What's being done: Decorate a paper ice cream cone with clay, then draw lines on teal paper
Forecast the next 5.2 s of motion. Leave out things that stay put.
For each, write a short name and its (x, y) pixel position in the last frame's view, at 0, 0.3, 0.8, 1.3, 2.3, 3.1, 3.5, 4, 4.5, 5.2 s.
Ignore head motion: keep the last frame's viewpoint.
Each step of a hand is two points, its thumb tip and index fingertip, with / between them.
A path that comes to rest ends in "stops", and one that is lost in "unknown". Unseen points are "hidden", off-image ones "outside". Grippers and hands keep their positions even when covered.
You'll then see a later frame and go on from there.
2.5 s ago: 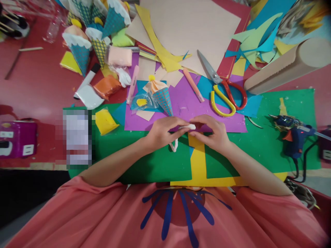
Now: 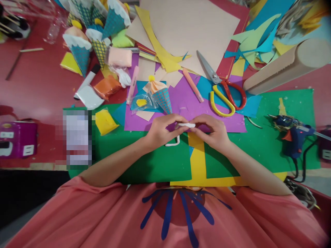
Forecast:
white clay strip: (182, 127) (182, 127) (181, 127) (182, 127) (181, 129) (184, 126) (185, 125) (187, 125) (189, 125) (211, 132)
left hand: (190, 128)/(187, 124) (190, 129)/(188, 125) (191, 129)/(189, 125) (190, 130)/(189, 124) (189, 131)/(188, 126) (189, 128)/(187, 124) (189, 127)/(188, 123) (189, 126)/(189, 123) (191, 125)/(188, 123) (167, 99)/(153, 76)
right hand: (189, 129)/(188, 125) (190, 128)/(189, 127) (191, 131)/(188, 129) (191, 131)/(188, 129) (191, 132)/(189, 129) (191, 129)/(191, 123) (191, 129)/(189, 123) (191, 131)/(190, 118) (192, 129)/(188, 120) (227, 101)/(217, 117)

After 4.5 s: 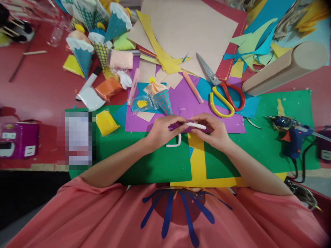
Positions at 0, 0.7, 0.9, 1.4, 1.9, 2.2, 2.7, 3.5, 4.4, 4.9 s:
teal paper ice cream cone with peach swirl: (161, 97) (162, 98) (167, 103) (183, 121) stops
white clay strip: (189, 125) (210, 133) (212, 132) (210, 132) (210, 133) (210, 133) (209, 130) (203, 123) (201, 126) (203, 123)
left hand: (190, 125)/(187, 124) (167, 101)/(153, 78) (174, 109)/(164, 82) (187, 124)/(188, 107) (189, 125)/(183, 104) (190, 127)/(183, 104) (190, 126)/(184, 103) (191, 127)/(184, 106) stops
right hand: (192, 130)/(188, 121) (226, 102)/(216, 118) (227, 100)/(212, 117) (203, 117)/(199, 120) (202, 119)/(203, 122) (202, 117)/(200, 122) (201, 122)/(198, 115) (194, 126)/(192, 120) (197, 123)/(194, 127) (195, 125)/(193, 121)

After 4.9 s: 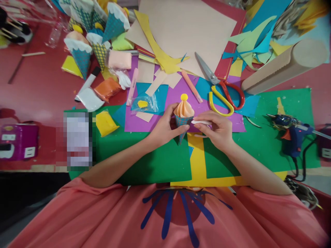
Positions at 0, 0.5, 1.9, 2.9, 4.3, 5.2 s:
teal paper ice cream cone with peach swirl: (183, 119) (185, 120) (182, 124) stops
white clay strip: (202, 123) (201, 123) (192, 126) (185, 127) (187, 126) (186, 124)
left hand: (190, 127)/(183, 106) (193, 131)/(185, 107) (179, 121)/(186, 110) (183, 117)/(190, 112) stops
right hand: (194, 125)/(192, 120) (193, 123)/(193, 122) (191, 127)/(192, 126) (192, 131)/(185, 128) (191, 129)/(192, 126) (192, 127)/(191, 125)

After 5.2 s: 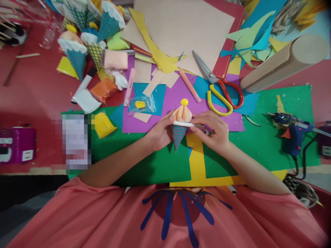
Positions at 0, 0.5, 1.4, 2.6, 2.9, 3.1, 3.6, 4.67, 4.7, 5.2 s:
left hand: (180, 116)/(188, 110) (180, 118)/(189, 112) (181, 110)/(192, 112) (180, 113)/(192, 114) (175, 113)/(186, 116) (176, 113)/(186, 115) (177, 112)/(187, 114) (177, 113)/(188, 116) (177, 113)/(189, 116) (181, 112)/(194, 117)
right hand: (190, 127)/(190, 125) (188, 127)/(192, 123) (189, 128)/(190, 124) (191, 127)/(189, 124) (191, 127)/(191, 123) (191, 127)/(191, 125) (191, 127)/(191, 125) (193, 127)/(190, 126) (193, 127)/(190, 126) (192, 124)/(197, 122)

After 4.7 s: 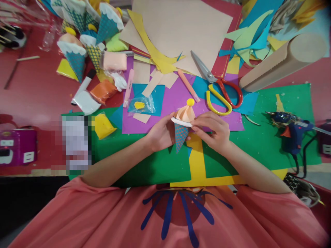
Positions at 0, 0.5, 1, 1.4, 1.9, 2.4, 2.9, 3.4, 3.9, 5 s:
left hand: (176, 113)/(188, 116) (180, 112)/(194, 117) (178, 110)/(191, 114) (179, 112)/(190, 110) (182, 121)/(187, 110) (181, 119)/(189, 110) (185, 124)/(188, 114) (187, 126)/(187, 116) (179, 120)/(188, 122) (178, 118)/(191, 111)
right hand: (193, 127)/(189, 126) (191, 124)/(196, 122) (192, 125)/(194, 125) (193, 126)/(193, 127) (188, 131)/(192, 126) (192, 128)/(189, 127) (190, 130)/(188, 128) (187, 130)/(187, 129) (189, 129)/(188, 125) (188, 129)/(192, 129)

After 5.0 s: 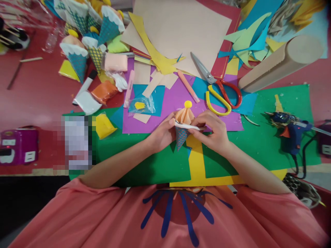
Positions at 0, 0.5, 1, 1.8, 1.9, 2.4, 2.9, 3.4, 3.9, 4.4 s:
white clay strip: (186, 127) (185, 125) (184, 125) (185, 131) (185, 132) (186, 135) (188, 135) (183, 119) (187, 125) (184, 127)
left hand: (178, 118)/(191, 112) (178, 117)/(188, 111) (180, 121)/(189, 111) (187, 137)/(182, 113) (188, 138)/(180, 114) (190, 142)/(182, 114) (187, 142)/(184, 118) (175, 115)/(185, 118) (182, 124)/(186, 115) (185, 132)/(182, 109)
right hand: (188, 129)/(191, 129) (189, 129)/(191, 126) (189, 127)/(191, 127) (190, 132)/(191, 130) (191, 131)/(193, 131) (191, 130)/(193, 132) (193, 128)/(194, 131) (194, 128)/(194, 120) (190, 128)/(188, 124) (189, 128)/(186, 127)

